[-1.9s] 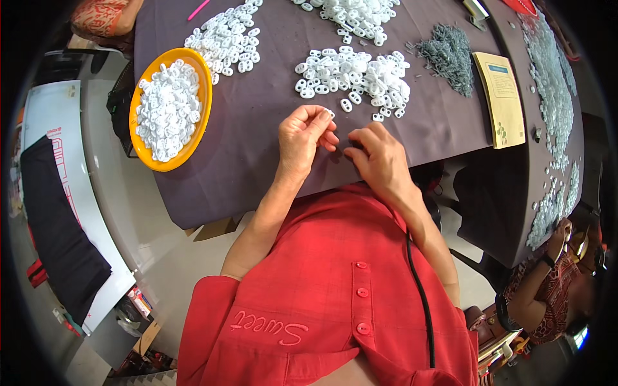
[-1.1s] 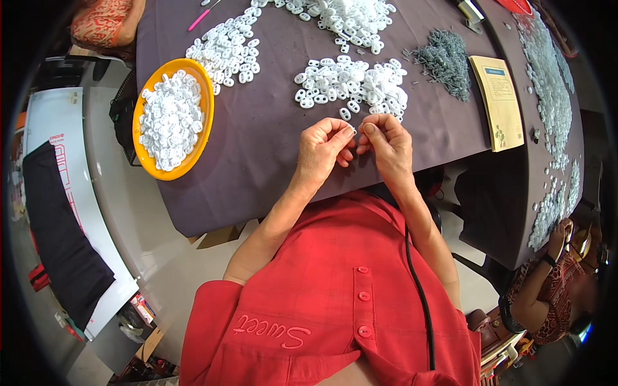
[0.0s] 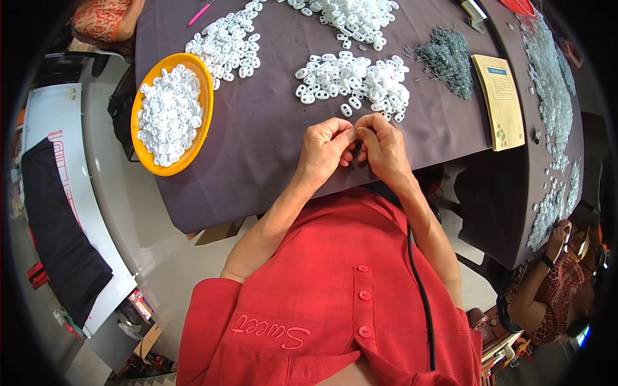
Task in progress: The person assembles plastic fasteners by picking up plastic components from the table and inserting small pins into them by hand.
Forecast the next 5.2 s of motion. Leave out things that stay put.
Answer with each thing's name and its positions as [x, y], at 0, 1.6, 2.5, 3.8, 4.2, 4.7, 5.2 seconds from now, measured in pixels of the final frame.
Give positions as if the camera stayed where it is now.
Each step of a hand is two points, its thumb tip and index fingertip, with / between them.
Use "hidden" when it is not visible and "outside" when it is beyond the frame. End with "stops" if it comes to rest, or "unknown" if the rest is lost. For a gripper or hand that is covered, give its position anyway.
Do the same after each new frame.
right hand: [361, 129]/[359, 130] [347, 114]/[349, 105] [360, 116]/[354, 107] [355, 120]/[353, 106] [358, 124]/[358, 105] [361, 131]/[356, 111] [362, 130]/[355, 112]

